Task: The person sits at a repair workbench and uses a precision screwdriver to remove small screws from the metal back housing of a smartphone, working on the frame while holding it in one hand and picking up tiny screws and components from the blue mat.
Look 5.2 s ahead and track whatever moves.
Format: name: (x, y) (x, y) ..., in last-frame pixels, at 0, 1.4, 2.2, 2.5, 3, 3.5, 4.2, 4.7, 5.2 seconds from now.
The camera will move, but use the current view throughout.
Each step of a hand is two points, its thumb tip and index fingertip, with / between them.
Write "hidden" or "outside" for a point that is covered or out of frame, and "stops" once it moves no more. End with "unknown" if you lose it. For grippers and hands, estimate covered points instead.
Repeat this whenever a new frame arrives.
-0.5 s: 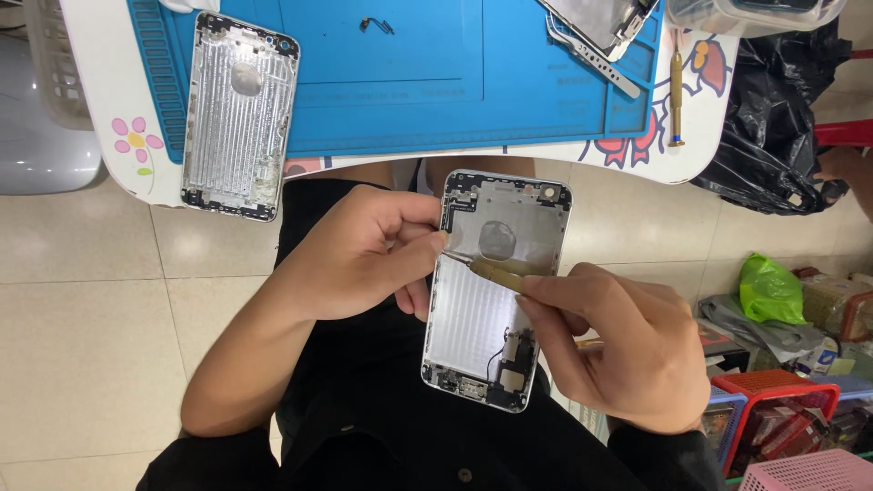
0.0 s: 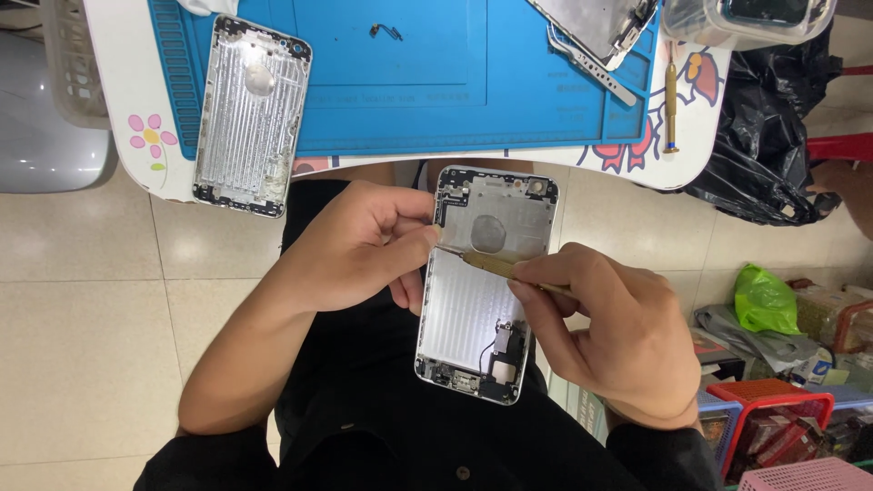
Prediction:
silver phone back housing with speaker and cable: (486, 284) (517, 286) (505, 181) (516, 143) (501, 77) (481, 102) (480, 92) stops
gold precision screwdriver with black-ringed cap: (507, 270) (638, 197) (590, 113) (591, 81) (558, 19) (548, 32) (461, 69) (417, 48) (440, 45)
left hand: (436, 237)/(460, 241) (460, 254)/(487, 267) (460, 167)/(474, 173) (466, 165)/(467, 127) (479, 151)/(468, 75) (452, 147)/(447, 94) (417, 212)/(419, 195) (436, 232)/(440, 216) (421, 207)/(418, 184)
right hand: (520, 290)/(537, 272) (605, 247)/(621, 221) (563, 164)/(575, 133) (574, 131)/(576, 103) (538, 72)/(536, 35) (527, 90)/(533, 41) (462, 56)/(459, 64) (409, 37)/(412, 43) (444, 32)/(440, 34)

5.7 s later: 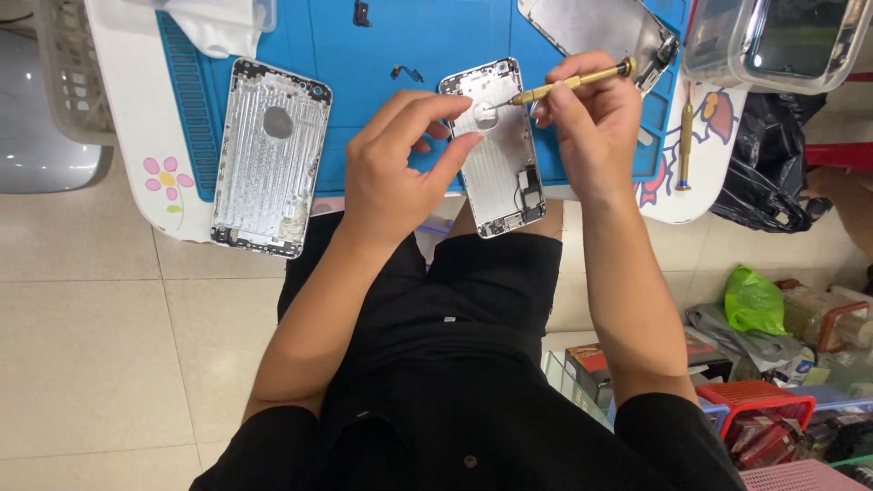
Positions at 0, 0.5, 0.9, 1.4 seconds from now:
left hand: (477, 137)/(463, 104) (492, 136)/(481, 97) (491, 133)/(483, 106) (488, 131)/(473, 117)
right hand: (561, 85)/(561, 73) (556, 93)/(555, 94) (549, 99)/(547, 101) (550, 102)/(548, 101)

